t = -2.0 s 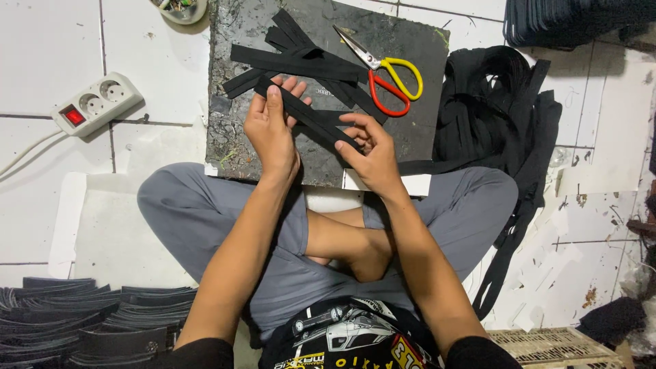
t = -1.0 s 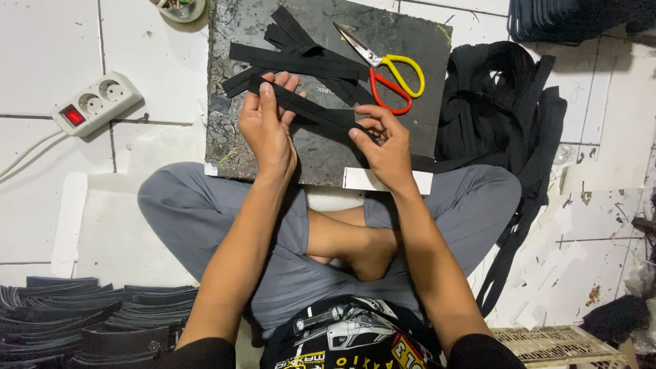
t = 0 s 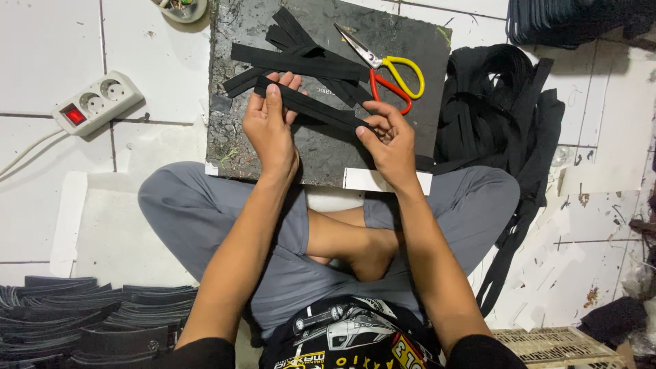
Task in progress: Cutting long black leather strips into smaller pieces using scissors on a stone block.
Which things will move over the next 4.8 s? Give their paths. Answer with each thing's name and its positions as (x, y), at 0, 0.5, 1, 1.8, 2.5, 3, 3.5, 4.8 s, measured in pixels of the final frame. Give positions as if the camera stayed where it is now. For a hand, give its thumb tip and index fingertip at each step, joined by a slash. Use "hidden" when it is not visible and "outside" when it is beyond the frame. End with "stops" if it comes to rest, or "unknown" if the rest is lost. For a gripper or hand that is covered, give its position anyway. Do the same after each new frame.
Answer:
red and yellow scissors: (380, 68) (380, 68) (380, 68) (380, 68) (380, 68) (380, 73) (396, 81) (351, 179)
long black leather strip: (422, 162) (424, 161) (426, 161) (427, 161) (432, 138) (394, 118) (389, 112) (419, 113)
short black leather template strip: (313, 108) (311, 108) (311, 108) (309, 109) (286, 117) (272, 117) stops
left hand: (271, 87)/(277, 75) (266, 86)/(273, 74) (266, 87)/(272, 76) (264, 88)/(269, 76) (342, 127)/(333, 125) (335, 126)/(327, 123) (332, 119)/(326, 117) (332, 124)/(326, 123)
right hand: (358, 131)/(366, 106) (357, 132)/(363, 107) (361, 129)/(359, 117) (358, 129)/(365, 110) (349, 126)/(355, 100) (398, 88)/(399, 64) (395, 109)/(396, 69) (339, 184)/(339, 176)

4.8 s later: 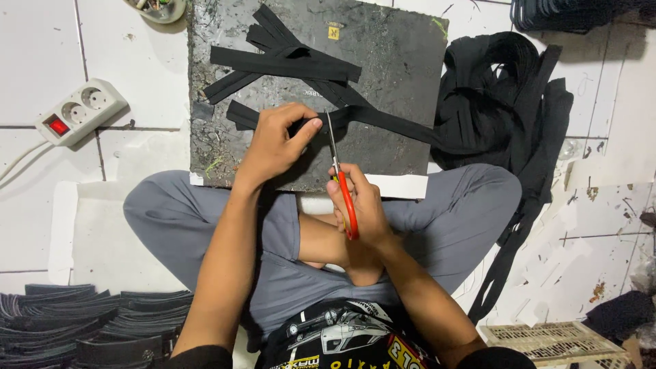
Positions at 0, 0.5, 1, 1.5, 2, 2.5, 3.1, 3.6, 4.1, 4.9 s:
red and yellow scissors: (340, 179) (341, 178) (339, 178) (339, 175) (342, 167) (388, 84) (385, 73) stops
long black leather strip: (390, 123) (387, 123) (387, 123) (387, 125) (375, 120) (375, 120) (419, 141) (404, 176) (399, 172) (406, 163)
short black leather template strip: (256, 118) (255, 118) (254, 118) (256, 120) (247, 119) (228, 110) (221, 110) (217, 124) (201, 123) (210, 123)
short black leather piece: hidden hidden hidden hidden hidden (299, 99) (296, 90) (264, 98) stops
left hand: (318, 123)/(313, 122) (318, 124)/(312, 123) (317, 124)/(313, 124) (319, 130)/(315, 130) (314, 119)/(308, 119) (308, 98)/(299, 91) (298, 83)/(292, 80) (301, 107)/(294, 101) (280, 124)/(273, 99) (283, 113)/(283, 107)
right hand: (329, 185)/(330, 176) (331, 181)/(329, 173) (329, 183)/(330, 175) (330, 179)/(330, 172) (331, 176)/(334, 168) (382, 95)/(398, 69) (352, 120)/(359, 112) (337, 173)/(341, 160) (334, 164)/(340, 146) (345, 146)/(348, 135)

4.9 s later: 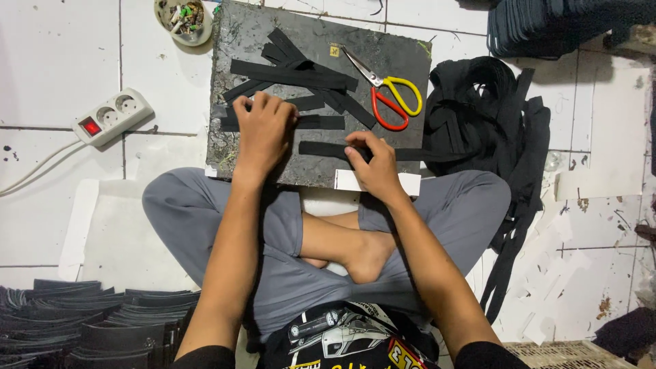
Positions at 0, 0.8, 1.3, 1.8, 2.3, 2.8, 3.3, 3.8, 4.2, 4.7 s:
long black leather strip: (402, 154) (400, 151) (402, 155) (402, 155) (402, 155) (402, 155) (402, 155) (402, 155) (417, 155) (422, 155)
short black leather template strip: (230, 124) (293, 144) (384, 180) (386, 186) (388, 187) (387, 186) (386, 192) (333, 150) (345, 151) (351, 148)
left hand: (293, 119)/(293, 113) (300, 124)/(302, 118) (376, 203)/(379, 177) (383, 224)/(389, 190) (386, 222)/(391, 191) (387, 222)/(392, 192) (365, 213)/(376, 189) (308, 168)/(312, 141) (355, 189)/(343, 151) (368, 190)/(355, 150)
right hand: (348, 150)/(351, 140) (348, 143)/(349, 137) (394, 186)/(400, 176) (383, 217)/(395, 191) (386, 217)/(399, 190) (386, 217)/(399, 190) (397, 202)/(398, 193) (355, 165)/(351, 152) (364, 164)/(367, 143) (370, 161)/(372, 145)

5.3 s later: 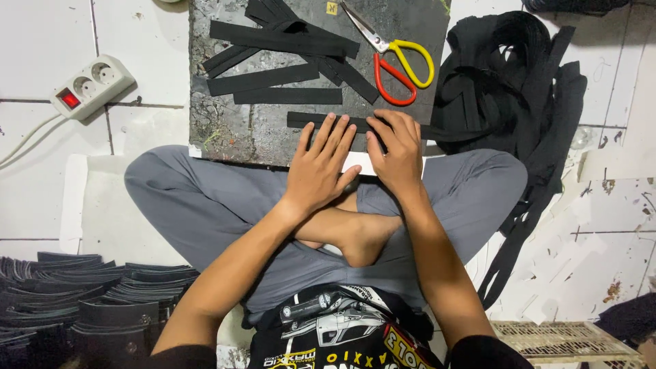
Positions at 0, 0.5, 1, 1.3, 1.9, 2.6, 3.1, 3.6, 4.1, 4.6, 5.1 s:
red and yellow scissors: (387, 53) (387, 53) (387, 53) (387, 53) (387, 53) (409, 70) (392, 193) (385, 191) (386, 184) (385, 181) (386, 178)
left hand: (360, 167)/(352, 125) (360, 166)/(353, 126) (360, 165)/(353, 126) (360, 166)/(354, 126) (382, 169)/(378, 124) (388, 175)/(381, 129) (388, 176)/(383, 124) (381, 177)/(379, 125) (383, 177)/(379, 124) (380, 173)/(379, 124) (379, 171)/(379, 124)
right hand: (370, 135)/(371, 119) (395, 138)/(394, 125) (395, 142)/(391, 127) (395, 143)/(391, 127) (394, 142)/(389, 127) (410, 94)/(421, 63) (390, 188)/(385, 199) (377, 187)/(376, 196) (376, 177)/(376, 187) (372, 174)/(377, 186) (376, 171)/(379, 188)

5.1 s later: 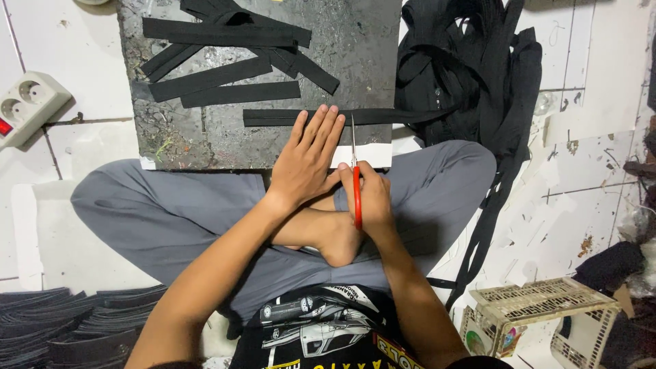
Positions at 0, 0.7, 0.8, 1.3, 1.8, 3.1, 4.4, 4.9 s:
red and yellow scissors: (356, 169) (357, 168) (357, 169) (333, 169) (320, 166) (316, 163) (342, 48) (343, 49)
long black leather strip: (381, 116) (381, 116) (381, 116) (363, 105) (352, 109) (354, 110) (333, 104) (360, 108)
short black leather template strip: (294, 118) (291, 118) (286, 116) (217, 114) stops
short black leather piece: hidden hidden hidden hidden hidden hidden (178, 58) (229, 68)
left hand: (346, 164)/(339, 115) (346, 163)/(337, 113) (346, 163)/(333, 110) (303, 104)/(298, 93) (294, 118)/(292, 118) (294, 123)/(293, 123) (273, 62)/(266, 55) (278, 111)/(277, 94)
right hand: (342, 165)/(348, 181) (343, 162)/(349, 179) (342, 164)/(346, 182) (320, 169)/(321, 176) (303, 166)/(308, 173) (303, 160)/(313, 169) (351, 72)/(347, 39) (328, 126)/(327, 105)

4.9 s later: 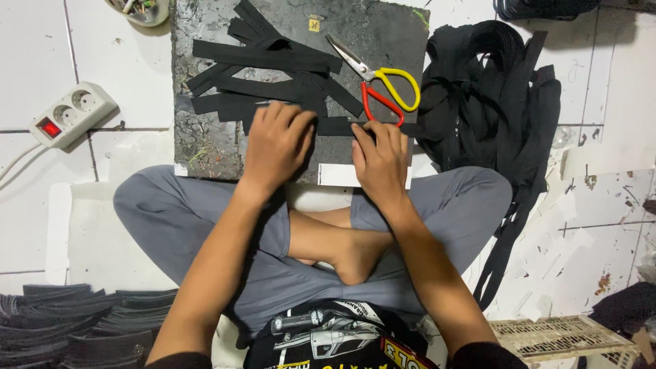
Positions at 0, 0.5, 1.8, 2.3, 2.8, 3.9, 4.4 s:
long black leather strip: (384, 129) (401, 132) (352, 151) (355, 149) (360, 130) (368, 132) (368, 132)
white paper strip: (359, 175) (359, 175) (359, 175) (359, 175) (369, 167) (381, 171) (379, 178)
left hand: (310, 128)/(311, 112) (333, 148)/(332, 135) (262, 142)/(260, 130) (307, 184)/(301, 131) (332, 173)/(326, 153) (336, 170)/(333, 168) (335, 170)/(330, 168)
right hand: (353, 143)/(355, 125) (353, 147)/(354, 134) (384, 156)/(373, 135) (390, 157)/(385, 135) (393, 129)/(392, 100) (396, 173)/(400, 158) (399, 171)/(402, 169)

